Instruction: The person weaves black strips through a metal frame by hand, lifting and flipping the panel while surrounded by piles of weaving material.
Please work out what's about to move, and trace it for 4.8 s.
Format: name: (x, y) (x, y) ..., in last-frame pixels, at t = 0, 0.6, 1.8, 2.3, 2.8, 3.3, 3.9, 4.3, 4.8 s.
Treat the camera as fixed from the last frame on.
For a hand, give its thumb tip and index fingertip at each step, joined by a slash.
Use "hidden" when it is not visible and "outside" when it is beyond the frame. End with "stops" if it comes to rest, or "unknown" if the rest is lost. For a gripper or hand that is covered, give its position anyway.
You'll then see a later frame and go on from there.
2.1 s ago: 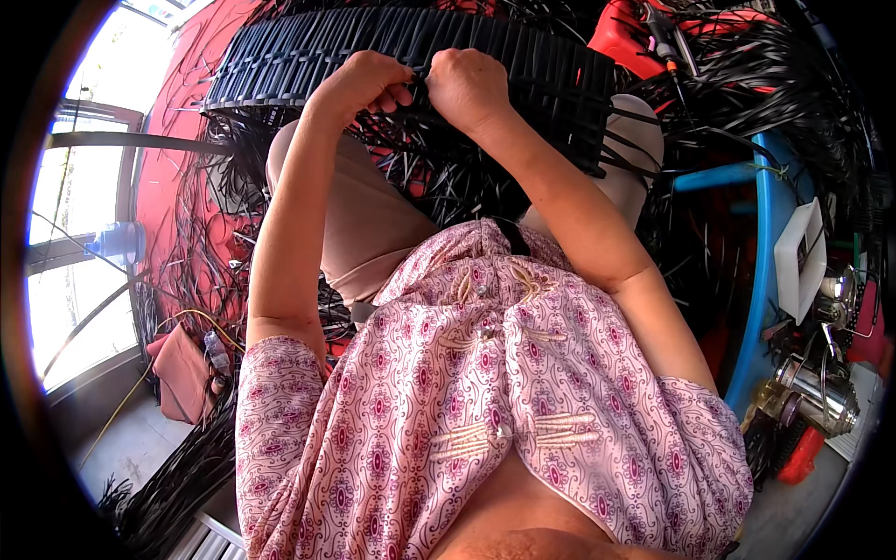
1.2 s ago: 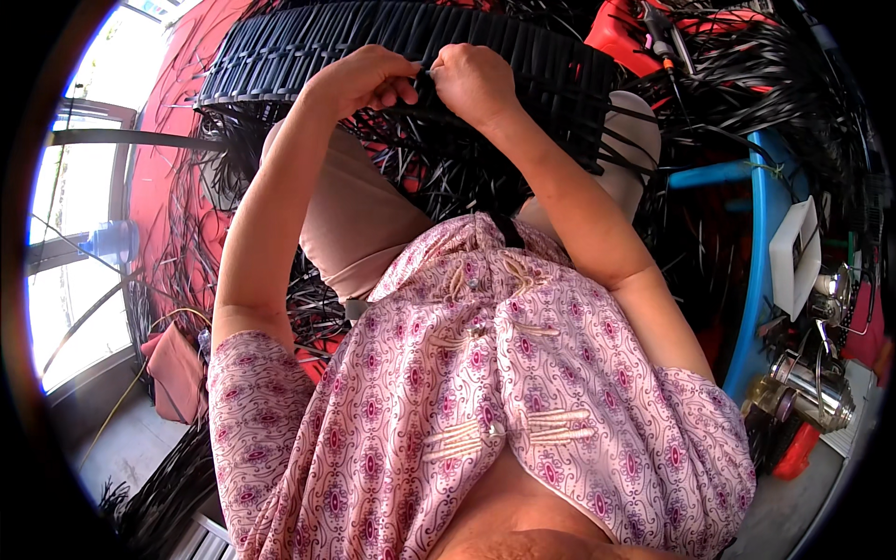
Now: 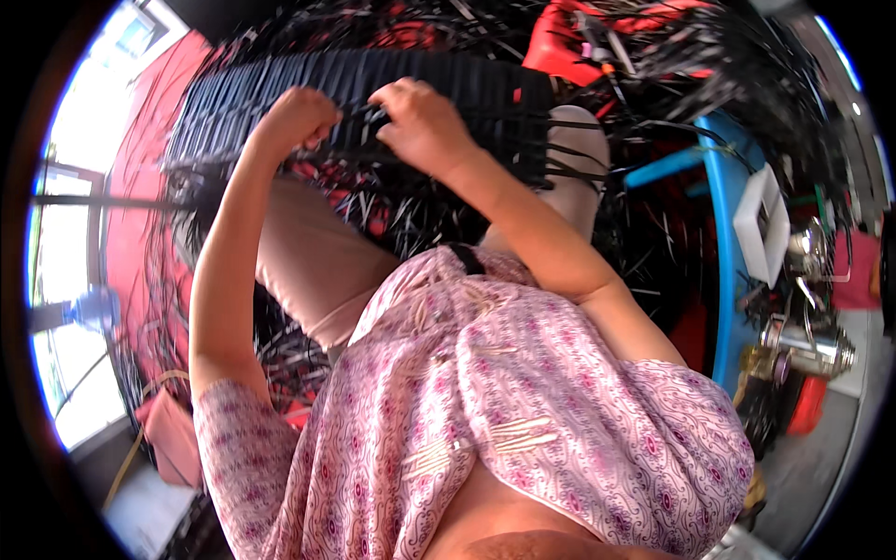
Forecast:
black weaving strip: (356, 109) (297, 84) (299, 82) (306, 89) (330, 84) (358, 107) (349, 112) stops
left hand: (327, 129)/(321, 135) (288, 84)/(278, 92) (290, 91)/(296, 70) (295, 83)/(299, 80) (313, 78)/(320, 76) (351, 117)/(339, 116) (337, 119)/(338, 120) (339, 120)/(336, 121) (342, 117)/(340, 113)
right hand: (385, 127)/(379, 102) (302, 93)/(299, 91) (300, 95)/(309, 101) (306, 92)/(306, 95) (343, 84)/(343, 86) (365, 101)/(372, 106) (371, 113)/(374, 107) (364, 104)/(372, 105) (371, 113)/(376, 107)

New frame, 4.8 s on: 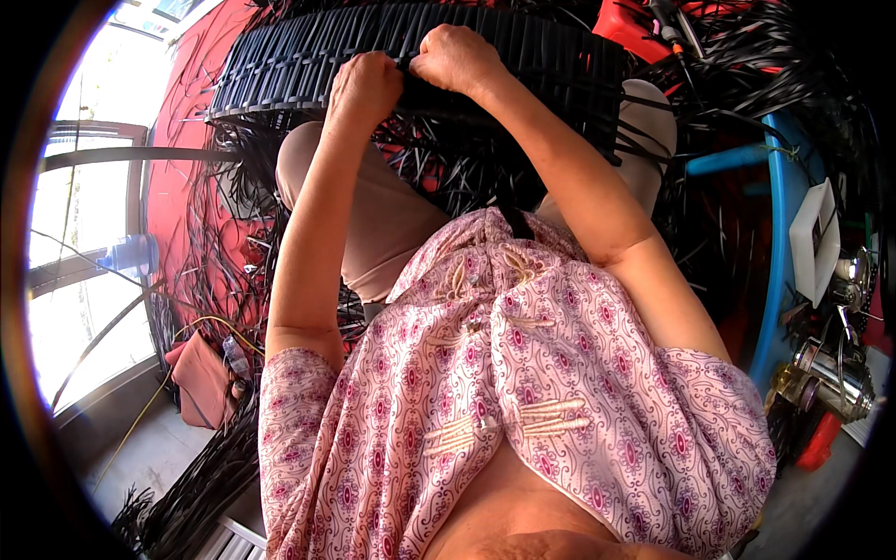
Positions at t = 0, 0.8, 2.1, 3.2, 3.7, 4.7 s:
black weaving strip: (405, 64) (401, 68) (320, 33) (379, 59) (384, 61) (372, 68)
left hand: (394, 70)/(392, 66) (390, 66)/(393, 72) (301, 30)/(304, 32) (368, 66)/(362, 68) (373, 66)/(376, 69) (362, 66)/(358, 81)
right hand: (424, 67)/(430, 62) (421, 63)/(428, 61) (329, 31)/(331, 39) (397, 58)/(399, 61) (395, 61)/(397, 59) (387, 62)/(387, 58)

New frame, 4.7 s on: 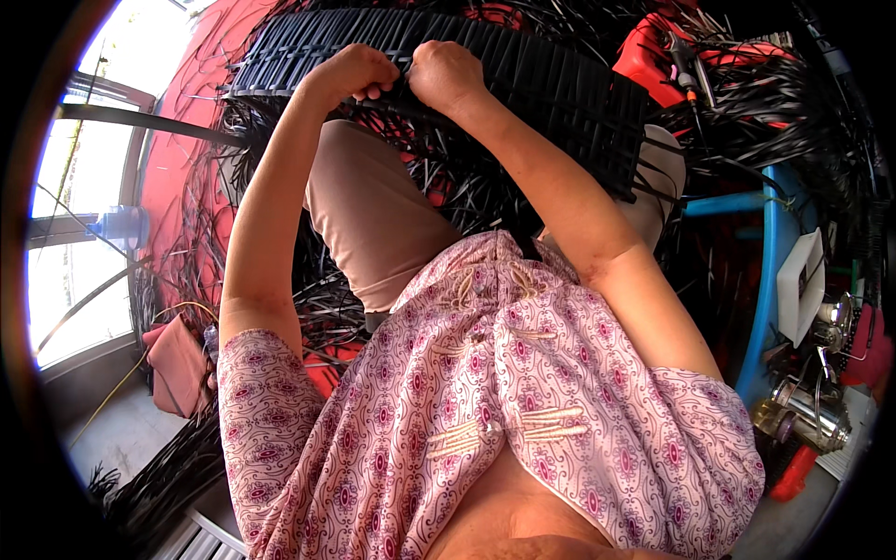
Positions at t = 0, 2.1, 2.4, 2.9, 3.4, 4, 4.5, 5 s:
black weaving strip: (405, 76) (368, 77) (353, 82) (346, 78) (370, 80) (365, 88) (365, 87) (354, 84)
left hand: (395, 72)/(388, 85) (360, 80)/(347, 83) (350, 85)/(338, 88) (338, 78)/(329, 83) (350, 93)/(352, 101) (355, 87)/(349, 103) (353, 86)/(349, 102) (340, 79)/(343, 88)
right hand: (421, 72)/(421, 68) (374, 77)/(380, 76) (365, 84)/(369, 90) (356, 78)/(356, 84) (379, 73)/(383, 79) (385, 95)/(384, 92) (374, 91)/(386, 90) (366, 85)/(377, 76)

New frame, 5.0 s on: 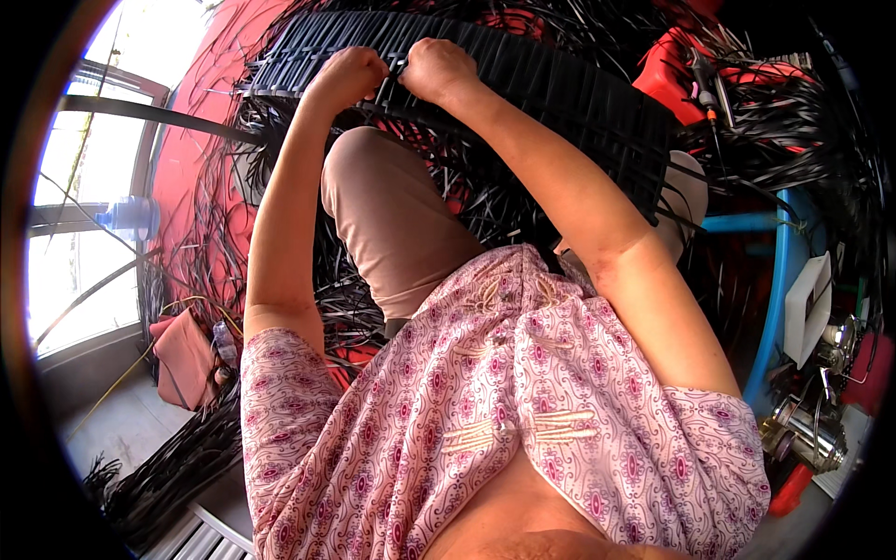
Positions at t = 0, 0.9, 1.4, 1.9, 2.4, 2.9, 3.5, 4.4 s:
black weaving strip: (395, 71) (341, 34) (390, 67) (388, 65) (391, 58) (378, 67) stops
left hand: (380, 65)/(383, 75) (319, 26)/(327, 26) (378, 74)/(362, 79) (380, 77)/(370, 78) (380, 68)/(374, 73) (370, 70)/(365, 82) (369, 66)/(375, 70) (372, 63)/(368, 74)
right hand: (407, 74)/(418, 66) (349, 29)/(345, 37) (394, 57)/(396, 65) (394, 62)/(398, 66) (400, 58)/(403, 63) (396, 71)/(401, 65) (393, 66)/(396, 58) (384, 65)/(394, 59)

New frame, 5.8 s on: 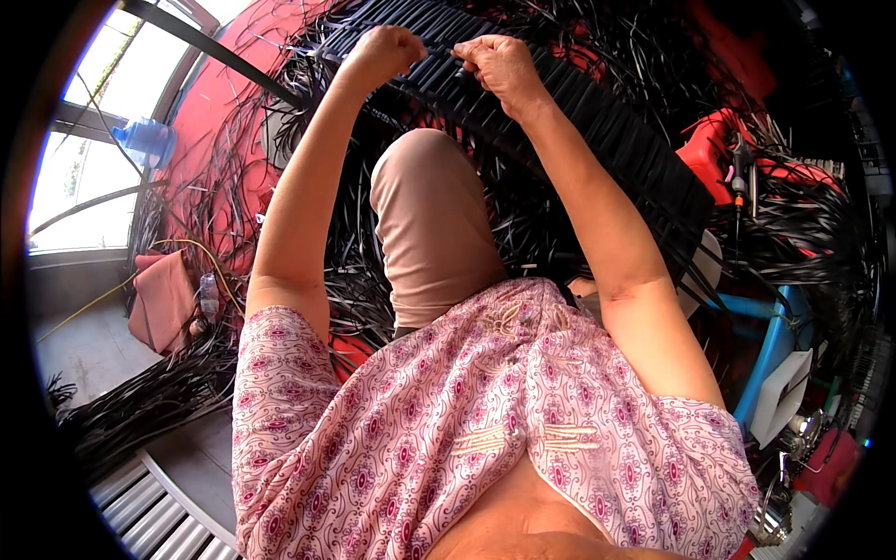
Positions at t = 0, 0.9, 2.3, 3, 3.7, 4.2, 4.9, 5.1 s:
black weaving strip: (440, 52) (432, 60) (429, 58) (394, 41) (403, 33) (405, 45) stops
left hand: (423, 49)/(421, 52) (422, 63)/(418, 67) (427, 52)/(416, 63) (342, 17)/(339, 20) (379, 30)/(377, 34) (388, 51)/(381, 49) (391, 49)/(386, 55) (395, 47)/(386, 54)
right hand: (457, 48)/(457, 60) (441, 64)/(450, 65) (437, 59)/(447, 50) (442, 28)/(439, 17) (412, 29)/(417, 38) (411, 44)/(415, 51) (412, 49)/(426, 48) (414, 50)/(419, 40)

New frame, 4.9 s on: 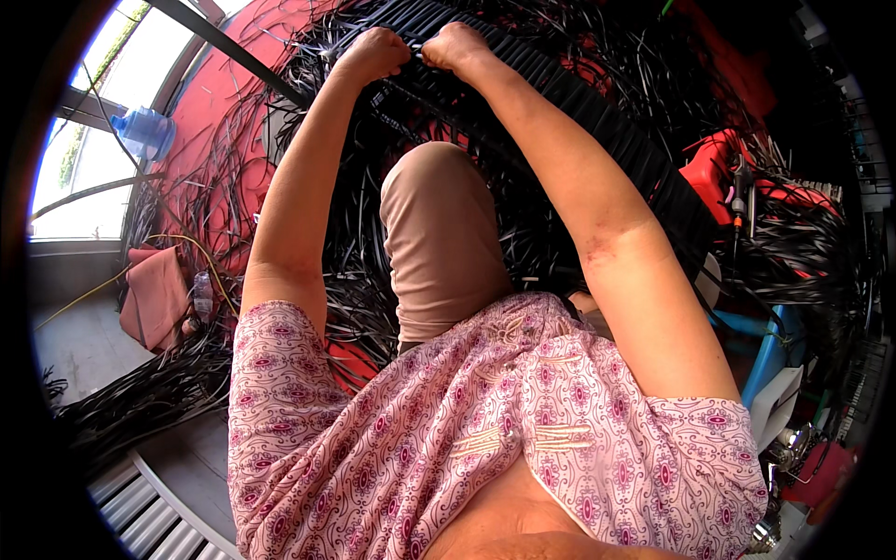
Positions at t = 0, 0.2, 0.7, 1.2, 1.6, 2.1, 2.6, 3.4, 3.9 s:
black weaving strip: (416, 50) (419, 51) (417, 49) (397, 38) (377, 1) (386, 31) (396, 30) (385, 40) (386, 67)
left hand: (410, 56)/(404, 62) (414, 54)/(404, 60) (415, 45)/(404, 55) (376, 19)/(373, 24) outside (376, 38)/(374, 38) (379, 36)/(377, 35) (353, 50)/(354, 52) (380, 84)/(371, 82)
right hand: (430, 57)/(443, 57) (431, 59)/(437, 49) (423, 53)/(432, 47) (427, 58)/(421, 37) (381, 3)/outside (396, 26)/(398, 30) (412, 21)/(411, 25) (420, 21)/(414, 24) (389, 52)/(393, 47)

